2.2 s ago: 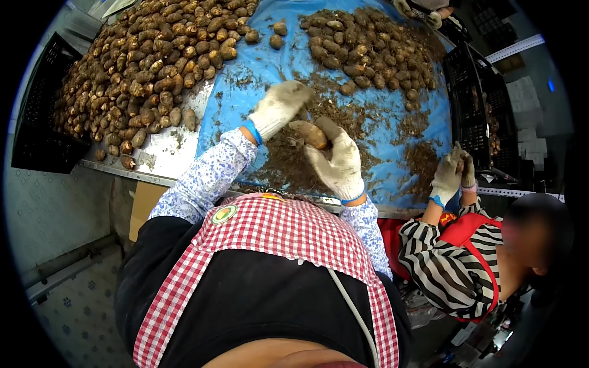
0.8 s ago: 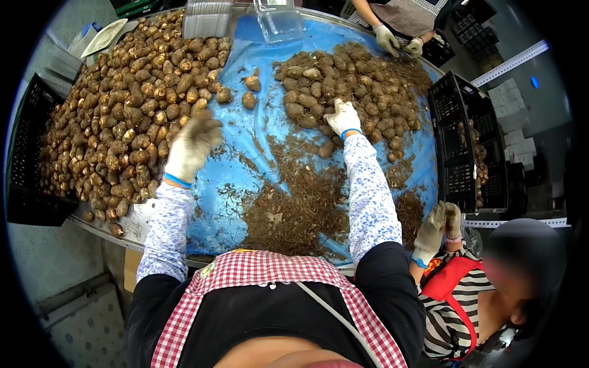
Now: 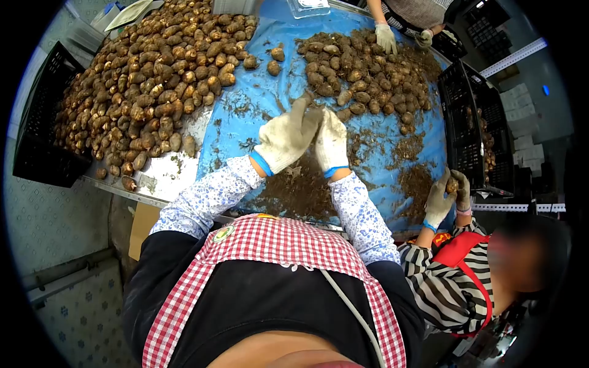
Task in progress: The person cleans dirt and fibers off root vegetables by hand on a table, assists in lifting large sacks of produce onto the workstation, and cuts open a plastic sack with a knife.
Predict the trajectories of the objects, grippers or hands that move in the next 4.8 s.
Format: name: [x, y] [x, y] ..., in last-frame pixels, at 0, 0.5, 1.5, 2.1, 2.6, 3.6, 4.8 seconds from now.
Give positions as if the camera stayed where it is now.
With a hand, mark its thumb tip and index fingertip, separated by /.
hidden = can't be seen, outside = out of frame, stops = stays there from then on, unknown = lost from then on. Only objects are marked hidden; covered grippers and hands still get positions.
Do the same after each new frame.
brown taro root: [313, 114] [311, 125] [308, 145] [306, 146] [302, 145] [304, 141] [323, 169]
left hand: [316, 117]/[307, 102] [306, 125]/[301, 116] [293, 125]/[307, 128] [290, 129]/[304, 126] [286, 127]/[304, 126] [289, 128]/[313, 133] [320, 161]/[324, 149]
right hand: [317, 120]/[319, 110] [310, 130]/[314, 121] [313, 157]/[314, 151] [325, 154]/[331, 146] [308, 161]/[316, 169] [329, 167]/[334, 161] [315, 174]/[327, 152]

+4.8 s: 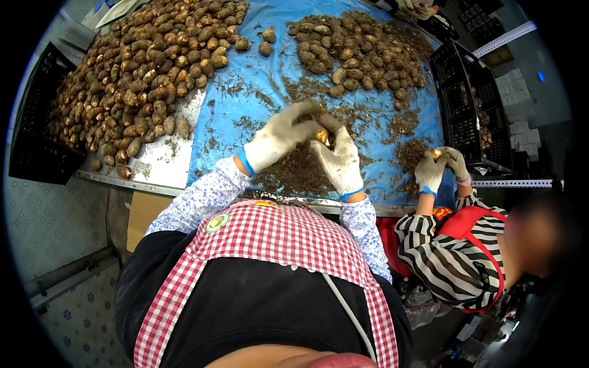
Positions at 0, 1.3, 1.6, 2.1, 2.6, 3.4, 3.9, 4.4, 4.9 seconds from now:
brown taro root: [319, 135] [320, 144] [317, 142] [318, 136] [317, 136] [310, 144] [323, 143] [323, 143] [321, 138]
left hand: [316, 126]/[319, 115] [315, 136]/[317, 130] [299, 115]/[305, 132] [305, 115]/[319, 118] [307, 115]/[316, 116] [307, 114]/[308, 110] [315, 133]/[316, 124] [307, 122]/[312, 106] [300, 126]/[309, 113]
right hand: [312, 142]/[323, 119] [309, 151]/[316, 135] [325, 145]/[328, 137] [321, 142]/[328, 128] [331, 143]/[337, 138] [308, 155]/[321, 133] [320, 147]/[324, 134] [318, 149]/[330, 129] [321, 149]/[331, 130]

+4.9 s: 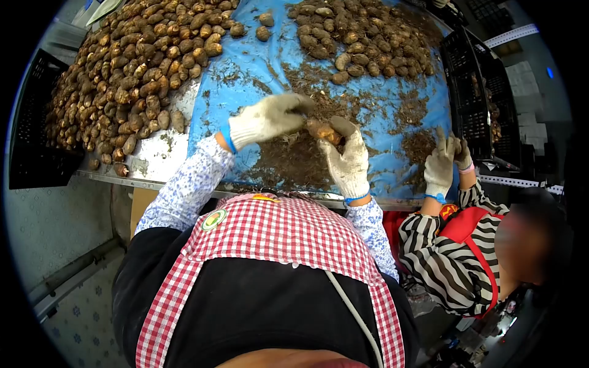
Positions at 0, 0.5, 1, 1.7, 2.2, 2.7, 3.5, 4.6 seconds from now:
brown taro root: [323, 132] [308, 134] [314, 138] [324, 124] [324, 127] [321, 122] hidden hidden
brown taro root: [360, 60] [360, 60] [360, 60] [360, 60] [360, 60] [360, 60] [361, 55] [311, 101]
left hand: [300, 119]/[310, 103] [299, 111]/[300, 107] [297, 123]/[307, 117] [299, 127]/[308, 115] [293, 114]/[301, 101] [297, 110]/[304, 97] [258, 69]/[268, 58] [306, 84]/[302, 65]
right hand: [323, 144]/[333, 124] [313, 146]/[318, 126] [318, 148]/[322, 131] [330, 131]/[339, 115] [331, 134]/[338, 119] [336, 125]/[333, 117] [359, 69]/[361, 60] [312, 91]/[300, 93]

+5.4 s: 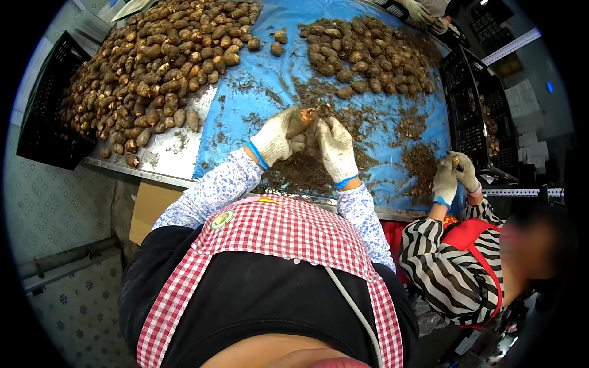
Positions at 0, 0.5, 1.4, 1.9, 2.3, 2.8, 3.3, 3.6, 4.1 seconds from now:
brown taro root: [302, 121] [302, 123] [318, 131] [310, 134] [307, 144] [318, 141] [305, 149] [323, 141] [323, 138]
left hand: [298, 114]/[305, 114] [291, 101]/[306, 106] [307, 117]/[315, 118] [303, 114]/[311, 115] [310, 124]/[310, 122] [307, 131]/[313, 121] [307, 116]/[307, 119] [310, 119]/[316, 125] [308, 117]/[312, 110]
right hand: [319, 126]/[321, 122] [303, 136]/[304, 138] [314, 139]/[324, 117] [309, 148]/[321, 126] [304, 154]/[311, 132] [319, 146]/[325, 131] [301, 157]/[312, 135] [323, 149]/[334, 132] [338, 120]/[330, 128]

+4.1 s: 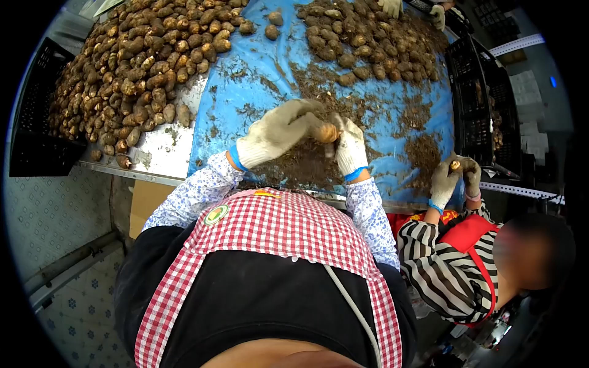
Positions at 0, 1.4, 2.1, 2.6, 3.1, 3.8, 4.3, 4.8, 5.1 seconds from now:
brown taro root: [324, 132] [282, 115] [253, 70] stops
brown taro root: [347, 79] [343, 71] [317, 93] [316, 110] [314, 126] [303, 128] [329, 129] [308, 136] [322, 137]
left hand: [309, 116]/[312, 105] [289, 97]/[293, 94] [306, 78]/[318, 92] [307, 124]/[308, 112] [304, 102]/[313, 99] [294, 107]/[310, 119] [310, 113]/[316, 110] [305, 108]/[314, 115] [310, 122]/[316, 126]
right hand: [341, 116]/[332, 123] [349, 80]/[343, 69] [316, 92]/[320, 81] [313, 118]/[296, 116] [322, 113]/[312, 113] [311, 144]/[317, 140] [328, 130]/[328, 122] [303, 150]/[311, 130] [321, 140]/[328, 124]

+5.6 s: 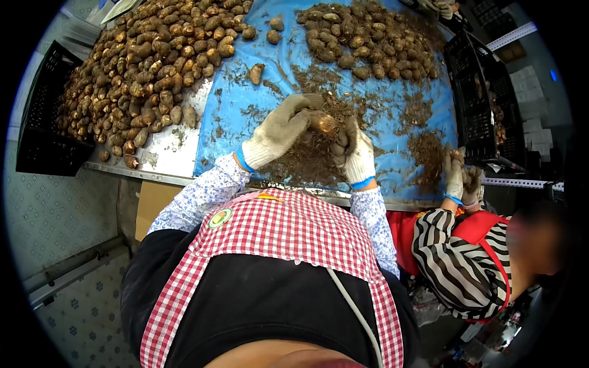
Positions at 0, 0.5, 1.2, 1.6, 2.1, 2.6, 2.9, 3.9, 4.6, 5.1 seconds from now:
brown taro root: [321, 121] [320, 130] [331, 141] [325, 123] [322, 126] [322, 128] [318, 132] [312, 124] [298, 104] [310, 110]
left hand: [306, 113]/[315, 99] [321, 116]/[320, 109] [323, 130]/[327, 120] [313, 113]/[317, 99] [305, 107]/[307, 105] [309, 124]/[320, 115] [309, 122]/[317, 115] [300, 106]/[310, 111] [288, 94]/[306, 101] [294, 95]/[310, 111]
right hand: [353, 122]/[336, 125] [321, 140]/[327, 119] [337, 118]/[328, 121] [321, 134]/[329, 115] [322, 137]/[337, 116] [321, 141]/[331, 118] [318, 142]/[326, 121] [314, 135]/[323, 107] [312, 143]/[314, 139] [303, 121]/[316, 100]

